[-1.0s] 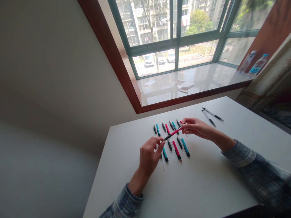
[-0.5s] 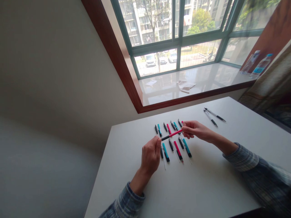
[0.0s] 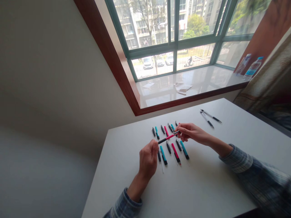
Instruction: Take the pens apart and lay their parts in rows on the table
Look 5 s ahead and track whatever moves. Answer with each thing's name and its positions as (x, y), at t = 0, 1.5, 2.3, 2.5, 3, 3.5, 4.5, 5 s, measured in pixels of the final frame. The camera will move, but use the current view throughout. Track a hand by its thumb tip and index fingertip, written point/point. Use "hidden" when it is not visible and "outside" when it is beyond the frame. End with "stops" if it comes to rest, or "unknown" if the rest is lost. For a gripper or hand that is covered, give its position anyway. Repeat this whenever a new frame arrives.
pink pen barrel: (173, 136) hidden (185, 132) (195, 125) (196, 136) (195, 135) (194, 132) (194, 135)
black pen grip section: (162, 140) (175, 134) (181, 130) (192, 122) (192, 134) (191, 132) (191, 130) (190, 133)
small silver pen tip cone: (157, 143) (172, 130) hidden hidden hidden hidden hidden hidden
left hand: (156, 142)/(156, 153) (157, 142)/(156, 149) (169, 149)/(167, 152) (168, 151)/(167, 155) (172, 152)/(171, 156) stops
right hand: (178, 129)/(176, 133) (173, 141)/(174, 146) (177, 134)/(173, 134) (184, 125)/(182, 125) (188, 142)/(188, 141) (187, 140)/(187, 139) (186, 136)/(186, 136) (186, 140)/(186, 140)

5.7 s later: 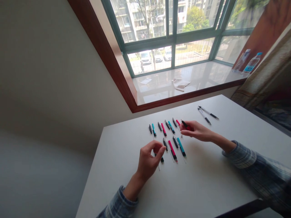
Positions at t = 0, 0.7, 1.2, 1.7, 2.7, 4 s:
pink pen barrel: (189, 128) (180, 159) (179, 160) (183, 162) (181, 166) (175, 155)
black pen grip section: (184, 124) (170, 150) (170, 151) (171, 150) (168, 152) (163, 149)
left hand: (165, 147)/(163, 151) (168, 146)/(172, 147) (169, 146)/(170, 149) (169, 145)/(167, 146) (165, 149)/(168, 150) (167, 153)/(164, 145)
right hand: (181, 133)/(181, 134) (173, 149)/(170, 163) (172, 152)/(170, 164) (171, 153)/(172, 161) (174, 158)/(171, 164) (170, 156)/(168, 159)

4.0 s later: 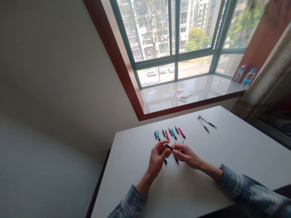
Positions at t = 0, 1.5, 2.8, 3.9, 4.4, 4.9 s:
pink pen barrel: (176, 151) (178, 159) hidden (175, 157) (183, 157) (197, 155)
black pen grip section: (169, 147) (157, 147) (159, 153) (155, 155) (146, 153) (149, 152)
thin white pen refill: hidden hidden (167, 151) (165, 157) (172, 153) (191, 156)
left hand: (171, 149)/(169, 145) (156, 146)/(156, 144) (166, 149)/(170, 154) (162, 150)/(164, 154) (152, 147)/(157, 148) (155, 146)/(158, 148)
right hand: (173, 151)/(172, 155) (172, 151)/(172, 155) (170, 154)/(170, 160) (167, 162)/(168, 161) (174, 158)/(174, 157) (192, 156)/(192, 157)

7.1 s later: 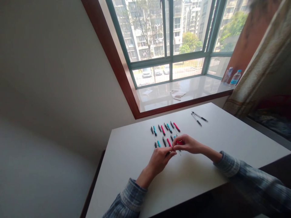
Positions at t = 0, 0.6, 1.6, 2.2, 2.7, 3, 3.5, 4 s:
pink pen barrel: (181, 143) (189, 131) (187, 136) (183, 133) (184, 132) (190, 132) stops
left hand: (176, 152)/(177, 155) (163, 143)/(167, 144) (169, 146)/(174, 144) (171, 147)/(176, 146) (171, 145)/(175, 145) (170, 145)/(174, 145) (171, 145)/(175, 145) (171, 143)/(173, 140)
right hand: (174, 149)/(174, 150) (182, 134)/(181, 134) (179, 137)/(178, 138) (177, 135)/(176, 134) (179, 133)/(177, 133) (186, 134)/(184, 135) (184, 135)/(182, 136) (183, 134)/(182, 135)

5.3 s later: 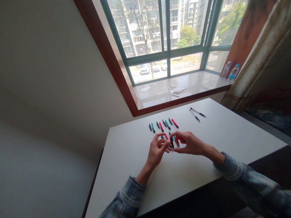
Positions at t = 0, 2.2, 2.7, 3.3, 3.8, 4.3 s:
pink pen barrel: (182, 140) (187, 135) stops
black pen grip section: (172, 142) (178, 136) stops
right hand: (175, 148)/(171, 138) (181, 140)/(179, 137) stops

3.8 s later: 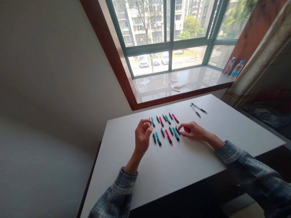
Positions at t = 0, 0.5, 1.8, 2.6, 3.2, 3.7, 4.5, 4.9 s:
pink pen barrel: (187, 130) (187, 130) (184, 123) (187, 127) (187, 127) (187, 126) (192, 128) (192, 129)
left hand: (152, 128)/(152, 125) (154, 128)/(154, 125) (159, 129)/(160, 127) stops
right hand: (181, 133)/(179, 132) (182, 133)/(180, 132) (178, 125)/(178, 126) (180, 129)/(179, 130) (180, 129)/(179, 130) (180, 129)/(180, 130) (189, 132)/(187, 135) (189, 132)/(186, 136)

